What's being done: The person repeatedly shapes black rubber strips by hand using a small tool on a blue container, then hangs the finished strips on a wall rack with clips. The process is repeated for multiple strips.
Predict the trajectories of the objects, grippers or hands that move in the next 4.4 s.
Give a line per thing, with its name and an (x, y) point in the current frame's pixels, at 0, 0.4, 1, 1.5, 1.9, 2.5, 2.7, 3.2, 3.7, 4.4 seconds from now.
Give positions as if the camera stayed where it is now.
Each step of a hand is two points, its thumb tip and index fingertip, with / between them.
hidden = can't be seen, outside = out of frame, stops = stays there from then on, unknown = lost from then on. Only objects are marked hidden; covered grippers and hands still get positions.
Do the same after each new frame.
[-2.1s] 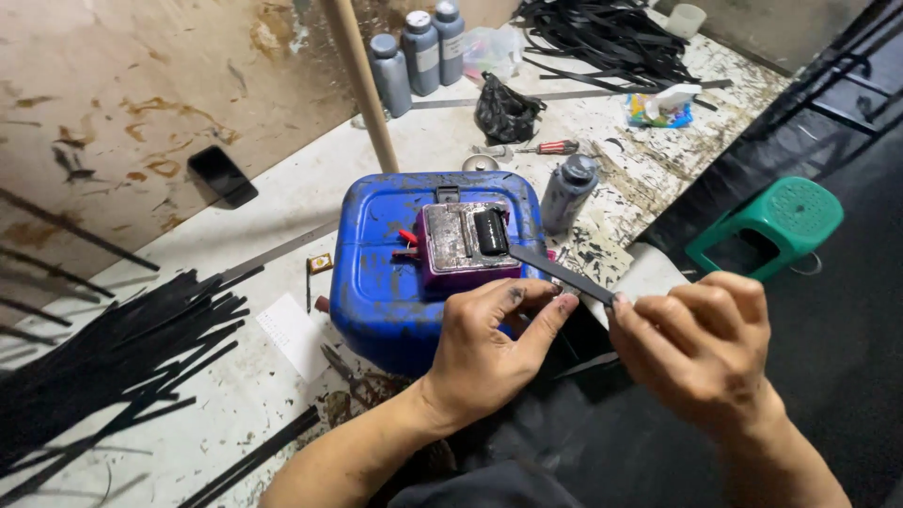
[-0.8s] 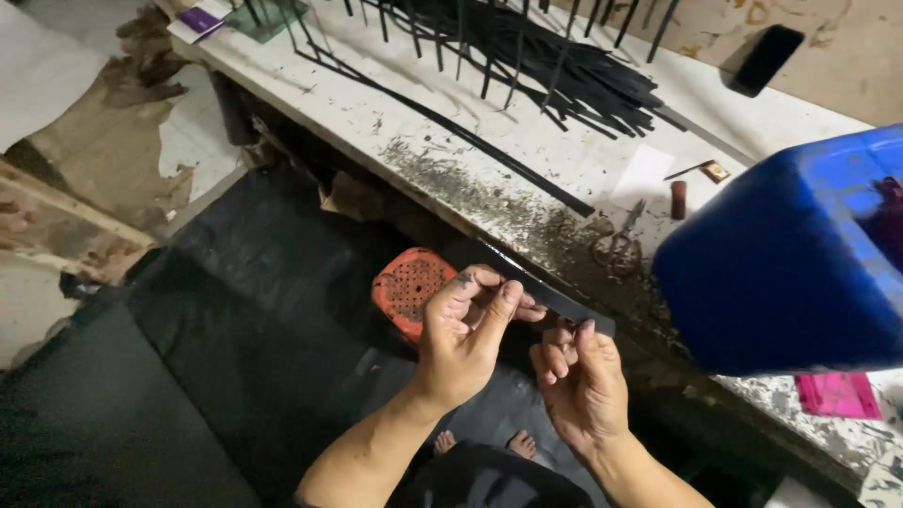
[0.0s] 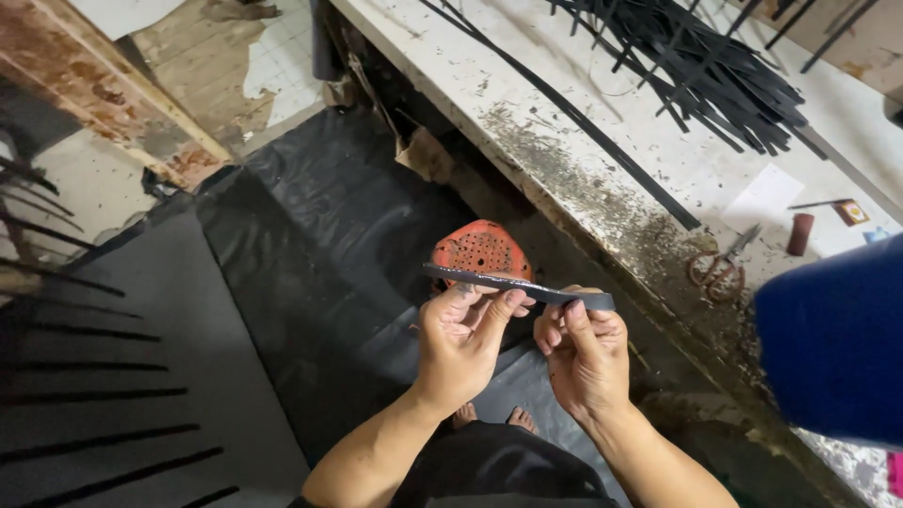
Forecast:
black rubber strip: (581, 299) (554, 297) (524, 303) (510, 311) (507, 311) (518, 308) (506, 304) (492, 312) (473, 312) (437, 313)
left hand: (517, 297)/(523, 296) (499, 303)/(498, 290) (481, 314)/(481, 305) (497, 323)/(497, 309) (491, 324)/(497, 313) (523, 320)/(534, 319) (513, 320)/(523, 319) (522, 327)/(532, 326) (493, 323)/(495, 317) (457, 324)/(460, 320)
right hand: (574, 303)/(560, 319) (546, 300)/(544, 311) (576, 306)/(573, 315) (578, 312)/(578, 316) (576, 319)/(570, 311) (578, 313)/(572, 318) (581, 308)/(582, 317) (567, 316)/(563, 318) (571, 303)/(566, 313) (534, 297)/(532, 307)

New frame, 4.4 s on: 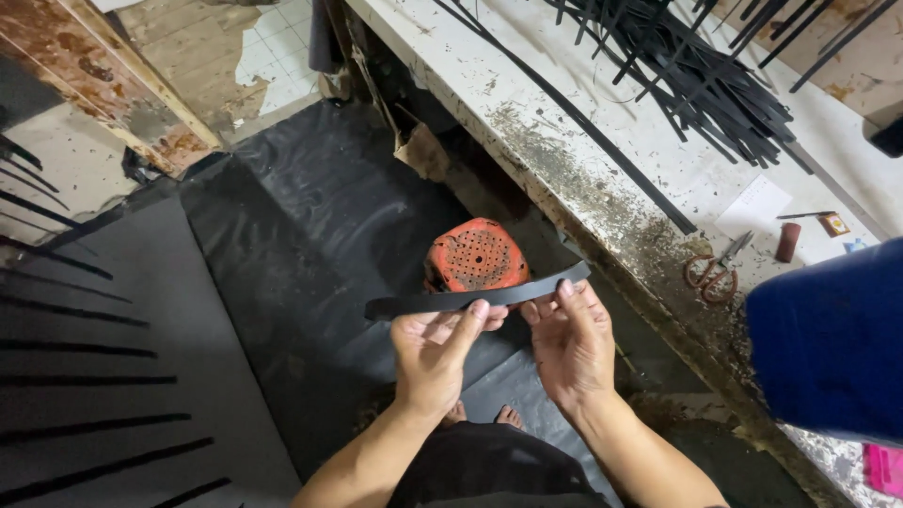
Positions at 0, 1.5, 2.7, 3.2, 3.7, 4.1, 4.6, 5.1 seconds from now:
black rubber strip: (468, 298) (457, 295) (466, 286) (459, 277) (442, 255) (420, 204) (407, 112) (392, 24)
left hand: (492, 308)/(494, 305) (479, 304)/(483, 300) (471, 299)/(483, 302) (429, 292)/(443, 295) (410, 272)/(423, 273) (385, 224)/(396, 224) (363, 149)/(372, 153) (348, 68)/(357, 79)
right hand: (563, 286)/(561, 295) (545, 282)/(544, 287) (539, 282)/(536, 283) (685, 241)/(692, 249) (666, 240)/(680, 251) (630, 186)/(643, 197) (581, 66)/(592, 72) outside

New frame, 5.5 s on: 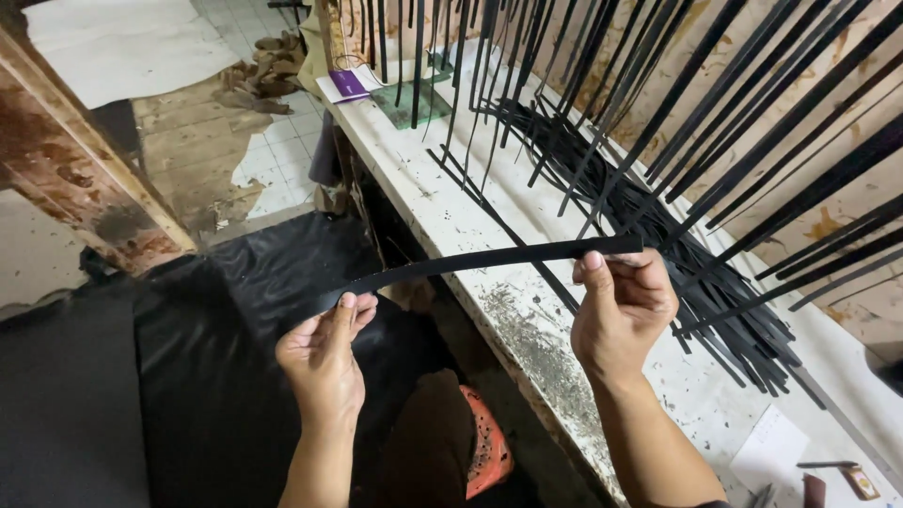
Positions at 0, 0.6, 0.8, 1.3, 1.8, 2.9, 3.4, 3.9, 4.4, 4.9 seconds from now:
black rubber strip: (402, 272) (439, 144) (467, 29) outside hidden hidden outside outside outside outside
left hand: (347, 299)/(357, 306) (396, 195)/(403, 207) (432, 121)/(447, 132) outside unknown
right hand: (591, 257)/(611, 265) (647, 32)/(677, 39) outside unknown

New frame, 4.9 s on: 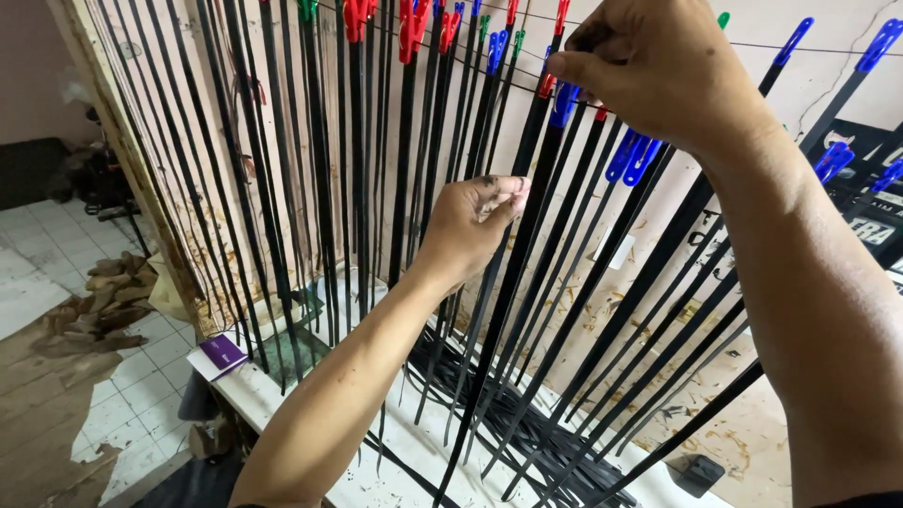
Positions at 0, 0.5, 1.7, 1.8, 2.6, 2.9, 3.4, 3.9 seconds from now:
black rubber strip: (494, 322) (467, 317) (438, 311) (438, 312) (465, 242) stops
blue plastic clothespin: (566, 99) (521, 93) (492, 72) (492, 72) (492, 72) hidden hidden hidden
left hand: (517, 204)/(524, 185) (476, 225)/(490, 180) (447, 222)/(450, 174) (448, 222)/(449, 174) (489, 381)/(492, 351) (489, 422)/(489, 404) (456, 455)/(454, 461) (432, 507)/(437, 499)
right hand: (551, 67)/(584, 80) (515, 59)/(542, 61) outside/(595, 34) outside/(595, 34) (582, 338)/(583, 344) (565, 385)/(566, 390) (515, 442)/(520, 447) (486, 493)/(488, 498)

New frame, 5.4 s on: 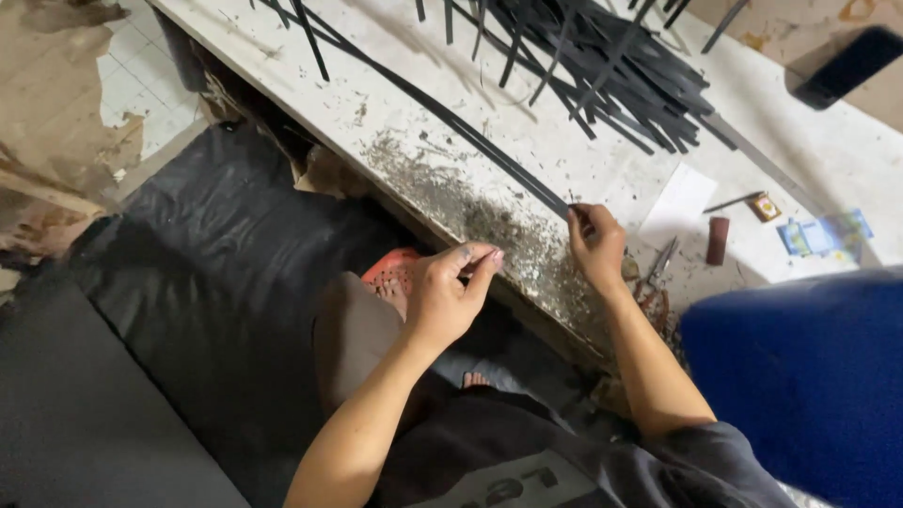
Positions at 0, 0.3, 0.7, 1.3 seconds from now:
left hand: (499, 256)/(500, 253) (524, 263)/(522, 262) (540, 256)/(540, 256) (565, 261)/(566, 256)
right hand: (571, 209)/(575, 209) (576, 223)/(581, 213) (578, 226)/(585, 215) (590, 222)/(591, 223)

